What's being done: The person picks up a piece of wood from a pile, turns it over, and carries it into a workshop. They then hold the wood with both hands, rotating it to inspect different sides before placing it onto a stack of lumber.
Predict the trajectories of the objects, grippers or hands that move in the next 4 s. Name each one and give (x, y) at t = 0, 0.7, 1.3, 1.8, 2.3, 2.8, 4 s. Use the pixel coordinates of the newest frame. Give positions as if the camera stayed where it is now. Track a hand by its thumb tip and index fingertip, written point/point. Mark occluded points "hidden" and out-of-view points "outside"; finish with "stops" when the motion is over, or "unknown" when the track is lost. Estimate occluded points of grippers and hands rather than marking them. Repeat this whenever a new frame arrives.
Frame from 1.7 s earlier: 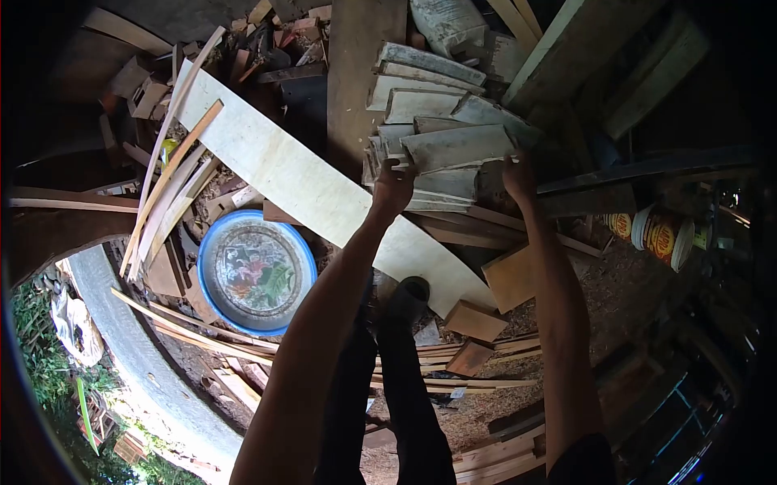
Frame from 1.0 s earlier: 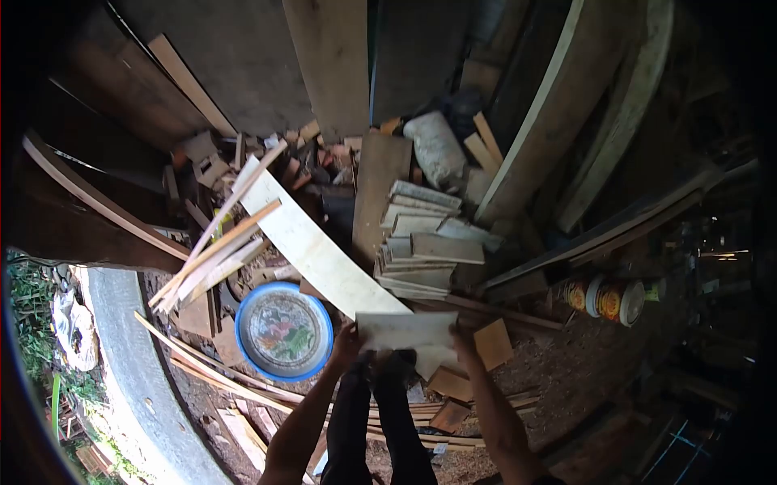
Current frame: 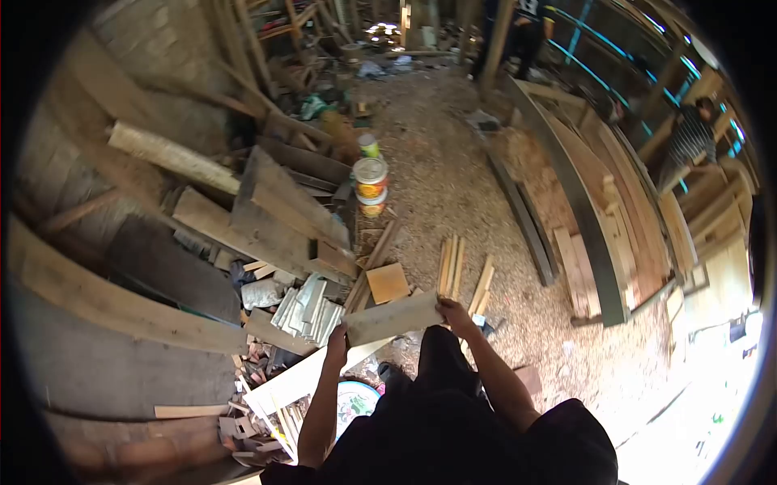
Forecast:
short whitish wooden board: (392, 319) (519, 252) (493, 176) (469, 112) (455, 75) (442, 52) (405, 16)
left hand: (345, 326)/(353, 324) (482, 248)/(484, 250) (464, 174)/(463, 176) (444, 109)/(443, 114) (434, 76)/(435, 78) (425, 51)/(426, 53) (400, 15)/(398, 17)
right hand: (438, 304)/(435, 301) (556, 249)/(549, 249) (523, 172)/(519, 175) (496, 110)/(493, 113) (476, 70)/(474, 73) (460, 49)/(458, 51) (413, 14)/(412, 16)

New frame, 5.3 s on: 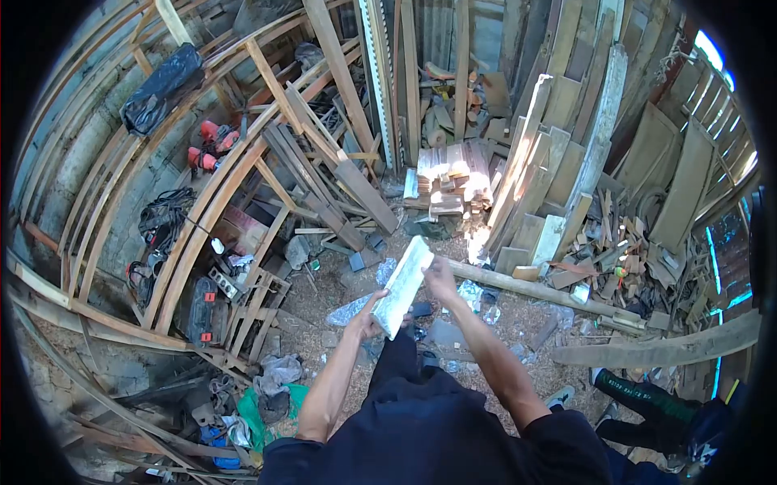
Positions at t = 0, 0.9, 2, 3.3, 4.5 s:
short whitish wooden board: (403, 286) (371, 158) (404, 129) (402, 162) (407, 155)
left hand: (386, 292)/(408, 299) (371, 187)/(378, 187) (407, 182)/(404, 187) (402, 196)/(403, 197) (371, 209)/(371, 213)
right hand: (423, 269)/(430, 258) (415, 196)/(418, 190) (415, 182)/(414, 185) (412, 200)/(412, 201) (451, 223)/(453, 229)

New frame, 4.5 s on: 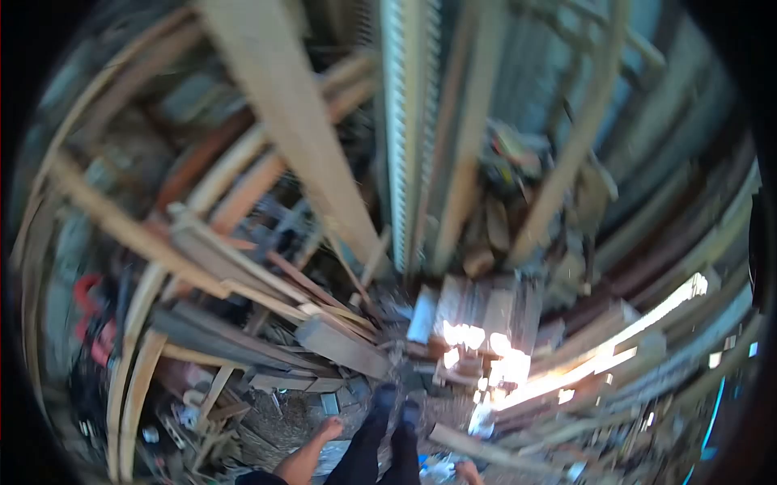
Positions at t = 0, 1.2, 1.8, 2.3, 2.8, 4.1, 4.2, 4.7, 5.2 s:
left hand: (344, 421)/(343, 423) outside outside outside unknown
right hand: (453, 455)/(452, 459) outside outside outside unknown

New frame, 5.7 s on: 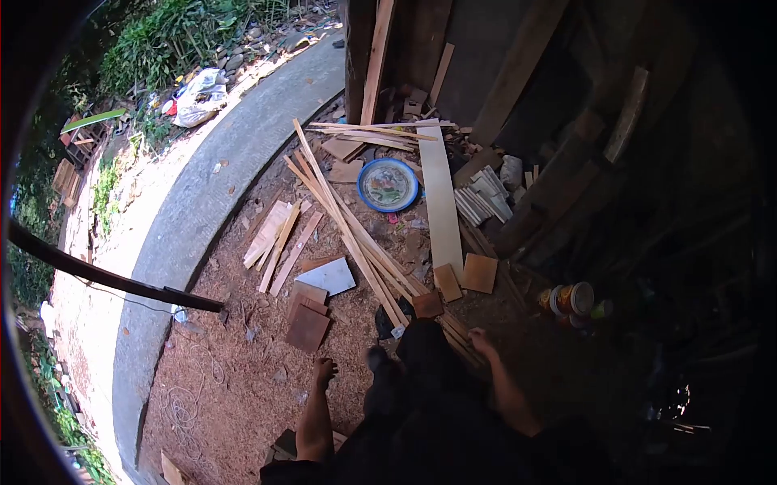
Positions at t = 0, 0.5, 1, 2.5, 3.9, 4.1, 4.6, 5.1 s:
short whitish wooden board: hidden hidden hidden (471, 205) (496, 208) (515, 249) (572, 302) (630, 361)
left hand: (333, 361)/(333, 360) (343, 290)/(343, 293) (396, 162)/(396, 164) (461, 189)/(457, 189) (504, 179)/(499, 189) (526, 219)/(519, 225) (590, 264)/(582, 277) (643, 325)/(635, 335)
right hand: (470, 335)/(470, 334) (461, 304)/(459, 303) (475, 199)/(474, 202) (480, 220)/(483, 221) (494, 236)/(498, 243) (509, 276)/(510, 284) (564, 343)/(562, 352) (626, 394)/(624, 398)

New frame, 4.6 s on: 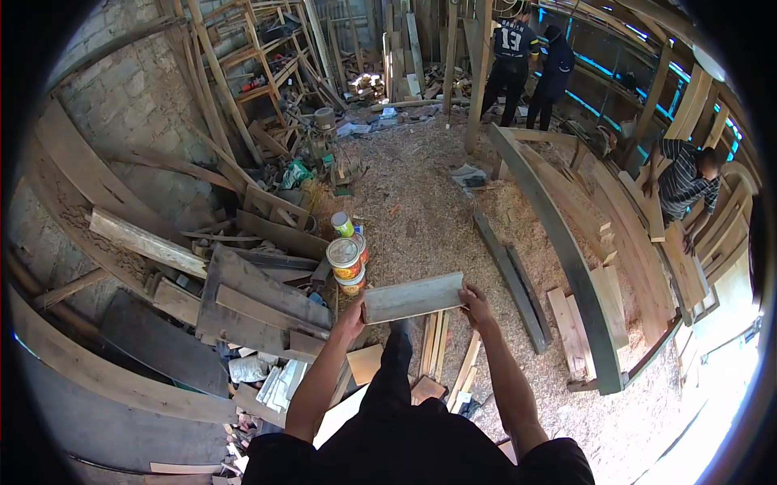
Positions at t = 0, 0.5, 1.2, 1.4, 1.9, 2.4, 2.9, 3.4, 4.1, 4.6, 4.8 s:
short whitish wooden board: (414, 298) (417, 201) (410, 138) (410, 130) (408, 110) (400, 97) (391, 88) (380, 78) (368, 71) (360, 63) (359, 64)
left hand: (361, 291)/(375, 294) (373, 186)/(383, 192) (383, 127)/(391, 131) (387, 118)/(394, 121) (389, 100)/(394, 101) (384, 87)/(386, 88) (378, 82)/(379, 83) (366, 72)/(368, 73) (356, 63)/(359, 65) (358, 54)/(358, 57) (355, 54)/(355, 57)
right hand: (463, 291)/(464, 284) (449, 179)/(449, 178) (436, 114)/(434, 116) (433, 105)/(432, 107) (422, 91)/(422, 91) (414, 79)/(414, 80) (403, 70)/(402, 72) (390, 63)/(389, 64) (375, 57)/(375, 59) (365, 52)/(364, 53) (363, 54)/(362, 55)

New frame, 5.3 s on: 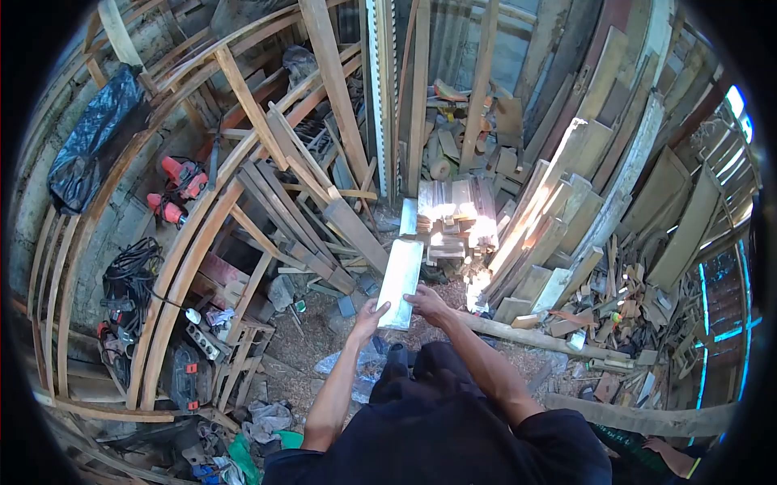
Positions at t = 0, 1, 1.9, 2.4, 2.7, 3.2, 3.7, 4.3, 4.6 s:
short whitish wooden board: (399, 284) (406, 240) (407, 223) (408, 216) (408, 216) (408, 216) (408, 216) hidden hidden
left hand: (389, 305)/(389, 302) (403, 249)/(402, 250) (397, 232)/(399, 234) (397, 224)/(400, 231) (395, 262)/(395, 266) (339, 299)/(340, 300) (440, 367)/(439, 368) (471, 454)/(474, 450) outside
right hand: (407, 298)/(406, 294) (414, 249)/(414, 247) (408, 240)/(410, 240) (409, 235)/(414, 231) (420, 264)/(418, 267) (463, 319)/(462, 319) (451, 442)/(448, 440) outside outside

